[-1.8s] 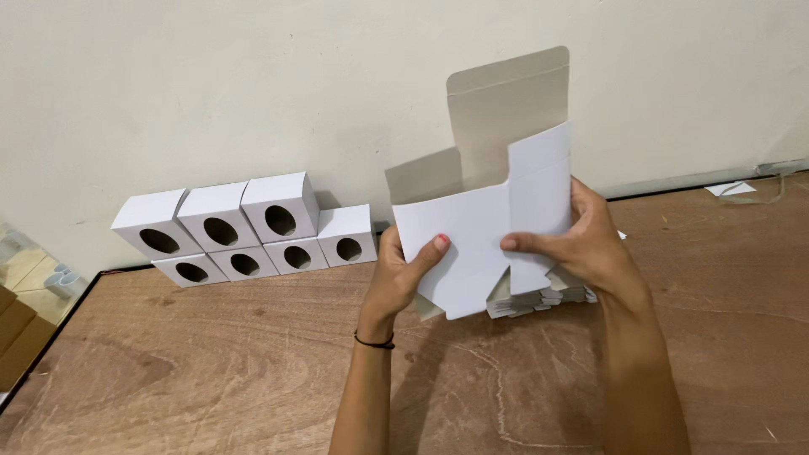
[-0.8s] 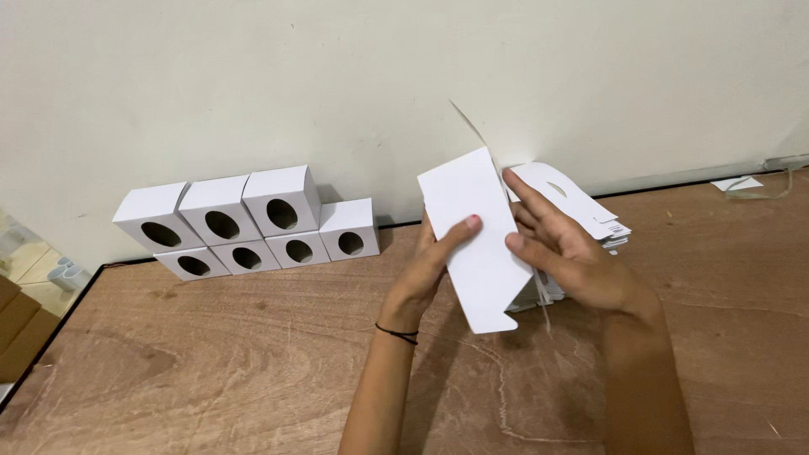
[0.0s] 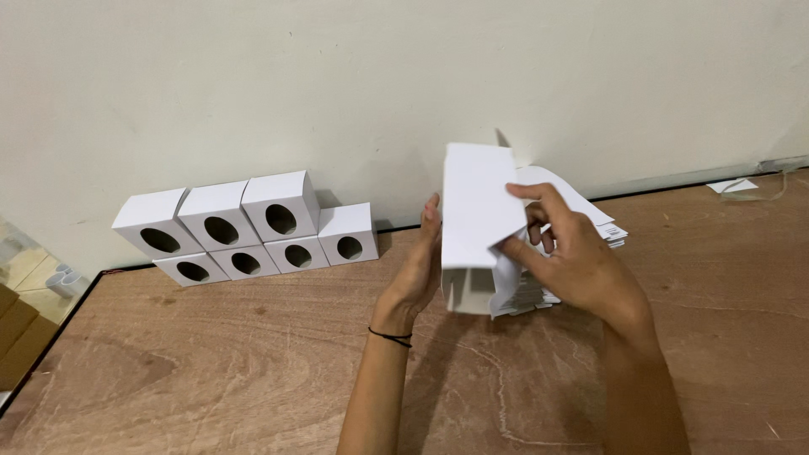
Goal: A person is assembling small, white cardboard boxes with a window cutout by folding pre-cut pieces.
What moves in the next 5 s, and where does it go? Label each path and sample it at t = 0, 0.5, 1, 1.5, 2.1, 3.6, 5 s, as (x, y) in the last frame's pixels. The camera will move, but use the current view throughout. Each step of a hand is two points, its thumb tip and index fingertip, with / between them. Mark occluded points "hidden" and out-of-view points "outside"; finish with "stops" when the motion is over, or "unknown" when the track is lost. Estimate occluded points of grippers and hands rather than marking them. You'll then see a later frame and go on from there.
white cardboard box with oval window: (483, 225) (519, 193) (485, 176) (476, 180) (474, 180) (479, 215) (489, 208)
left hand: (427, 218)/(444, 197) (485, 249)/(466, 185) (454, 217)/(432, 193) (468, 225)/(419, 204) (435, 209)/(420, 204) (489, 238)/(489, 244) (465, 230)/(451, 191)
right hand: (501, 248)/(511, 198) (552, 206)/(567, 171) (526, 202)/(529, 176) (491, 225)/(500, 197) (505, 219)/(515, 195) (527, 229)/(510, 172) (525, 229)/(512, 203)

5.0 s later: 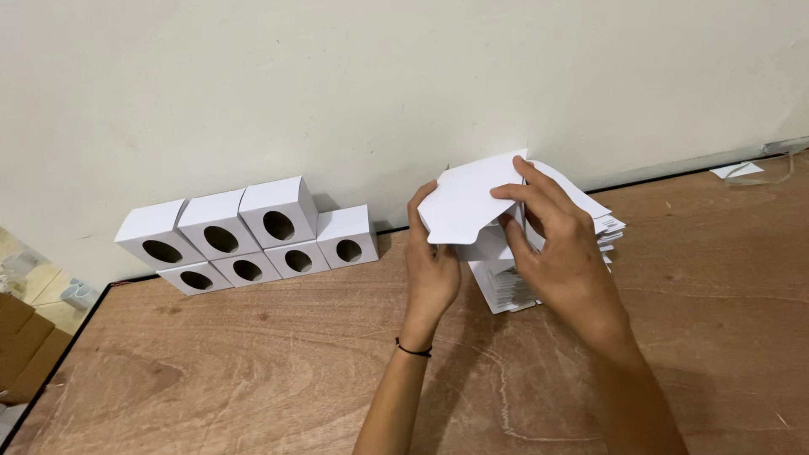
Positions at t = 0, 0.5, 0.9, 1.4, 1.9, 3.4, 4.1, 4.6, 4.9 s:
white cardboard box with oval window: (475, 206) (482, 202) (483, 196) (489, 190) (488, 162) (488, 224) (478, 227) (478, 225) (483, 219)
left hand: (453, 229)/(437, 190) (442, 224)/(419, 181) (444, 222)/(429, 186) (446, 223)/(429, 189) (468, 224)/(430, 179) (460, 239)/(441, 196) (442, 233)/(431, 193) (449, 240)/(436, 208) (453, 235)/(440, 199)
right hand: (512, 226)/(497, 200) (517, 226)/(503, 195) (526, 232)/(510, 186) (528, 236)/(525, 179) (506, 220)/(536, 164) (499, 249)/(535, 210) (498, 249)/(517, 169) (505, 264)/(510, 190) (504, 255)/(517, 181)

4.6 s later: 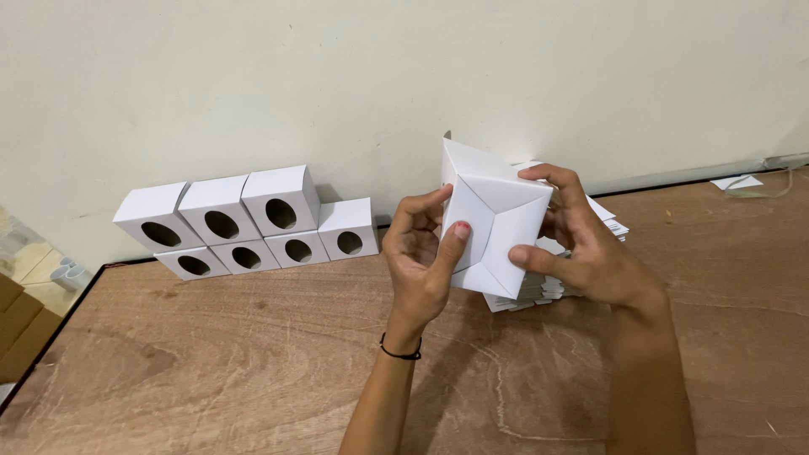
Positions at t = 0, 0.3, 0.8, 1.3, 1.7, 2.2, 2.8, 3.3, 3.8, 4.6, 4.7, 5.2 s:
white cardboard box with oval window: (492, 220) (496, 214) (498, 201) (491, 198) (493, 196) (462, 201) (456, 188) (451, 217) (523, 206) (497, 225) (498, 229) (484, 231)
left hand: (463, 233)/(451, 200) (467, 229)/(454, 192) (501, 237)/(453, 162) (506, 240)/(467, 192) (495, 235)/(464, 196) (418, 209)/(428, 197) (358, 227)/(391, 184) (349, 226)/(408, 215) (439, 225)/(439, 178) (448, 256)/(405, 191) (449, 257)/(425, 194) (416, 252)/(398, 201)
right hand: (516, 260)/(524, 187) (515, 251)/(531, 178) (513, 226)/(520, 171) (524, 225)/(511, 185) (530, 228)/(516, 179) (488, 240)/(491, 167) (512, 250)/(514, 155) (481, 253)/(515, 160) (549, 212)/(583, 165) (578, 221)/(549, 163) (579, 230)/(543, 167) (539, 253)/(532, 195)

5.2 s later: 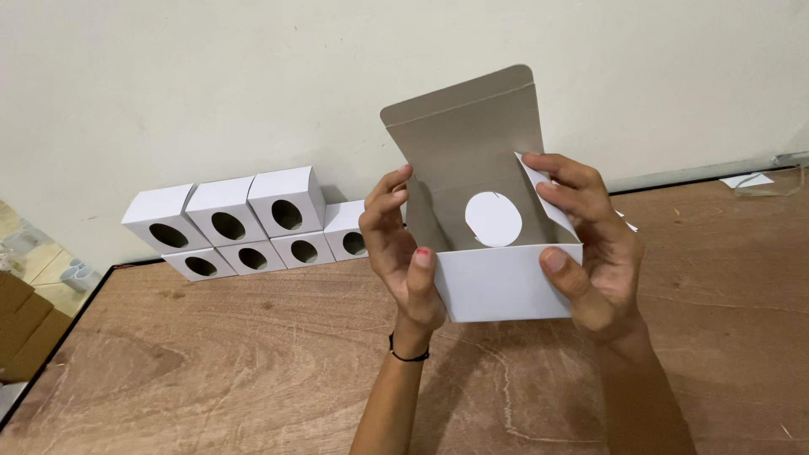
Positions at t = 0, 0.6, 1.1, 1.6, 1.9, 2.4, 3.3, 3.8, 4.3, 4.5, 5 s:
white cardboard box with oval window: (493, 234) (488, 222) (496, 227) (515, 255) (518, 253) (575, 276) (525, 256) (534, 268) (535, 262) (532, 260) (520, 261)
left hand: (424, 255)/(406, 204) (418, 225)/(412, 194) (427, 231)/(437, 206) (454, 225)/(464, 206) (470, 226)/(484, 206) (526, 309)/(545, 229) (436, 253)/(455, 268) (473, 299)/(482, 279) (495, 304)/(491, 203) (493, 297)/(480, 199) (480, 294)/(495, 228)
right hand: (549, 256)/(542, 198) (500, 253)/(510, 191) (508, 251)/(521, 170) (514, 280)/(513, 193) (523, 276)/(517, 194) (646, 197)/(603, 179) (613, 258)/(580, 178) (648, 282)/(591, 177) (612, 267)/(591, 188) (613, 258)/(589, 186) (596, 254)/(555, 205)

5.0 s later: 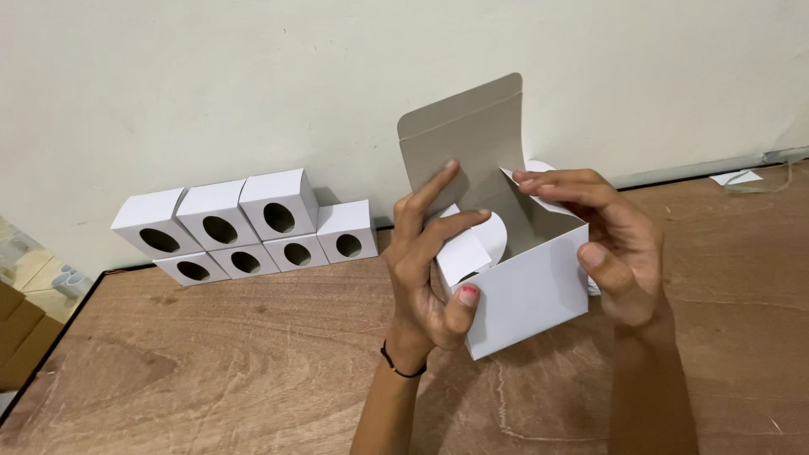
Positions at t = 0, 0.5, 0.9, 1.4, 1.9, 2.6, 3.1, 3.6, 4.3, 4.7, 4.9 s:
white cardboard box with oval window: (509, 257) (540, 277) (551, 289) (552, 283) (555, 306) (572, 324) (562, 324) (627, 294) (528, 153) (497, 168) (490, 171)
left hand: (470, 290)/(485, 225) (464, 281)/(478, 259) (446, 282)/(482, 287) (460, 282)/(483, 286) (473, 283)/(473, 298) (465, 273)/(472, 287) (433, 280)/(458, 289) (506, 302)/(504, 297) (470, 239)/(477, 253) (442, 206)/(474, 213) (448, 211)/(477, 213)
right hand: (584, 249)/(544, 201) (620, 230)/(589, 272) (661, 233)/(629, 280) (661, 229)/(635, 256) (608, 257)/(646, 274) (610, 261)/(608, 269) (601, 261)/(581, 282) (584, 212)/(572, 227) (557, 184)/(539, 183) (561, 181)/(549, 181) (564, 173)/(548, 176)

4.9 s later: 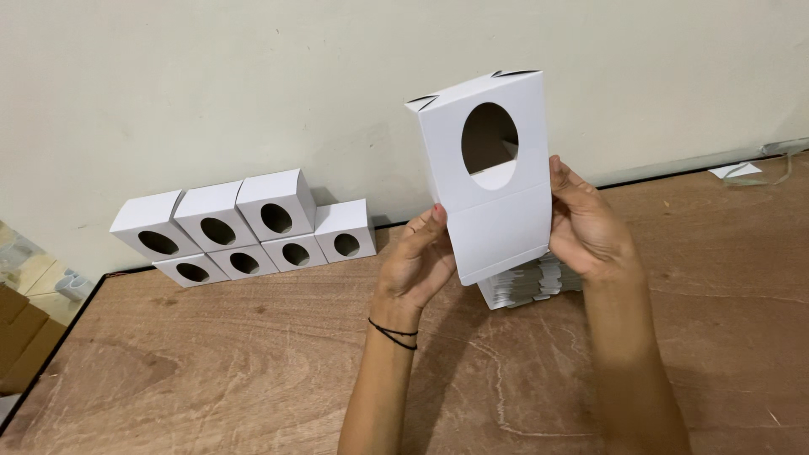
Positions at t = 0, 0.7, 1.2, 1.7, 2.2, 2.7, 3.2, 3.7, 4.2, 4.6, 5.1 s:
white cardboard box with oval window: (483, 167) (502, 184) (506, 218) (499, 248) (481, 249) (499, 261) (498, 243) (490, 261) stops
left hand: (441, 207)/(470, 209) (439, 189)/(486, 207) (413, 203)/(441, 238) (454, 226)/(449, 238) (422, 199)/(424, 220) (447, 261)/(440, 218) (439, 221)/(460, 184) (435, 249)/(448, 219) (456, 254)/(456, 229) (465, 241)/(459, 230) (477, 237)/(479, 240)
right hand: (557, 167)/(542, 171) (550, 189)/(563, 203) (534, 219)/(557, 190) (537, 224)/(533, 193) (525, 293)/(515, 163) (548, 289)/(529, 202) (523, 295)/(540, 210) (529, 250)/(534, 222) (542, 245)/(529, 227) (503, 240)/(509, 233) (494, 242)/(498, 232)

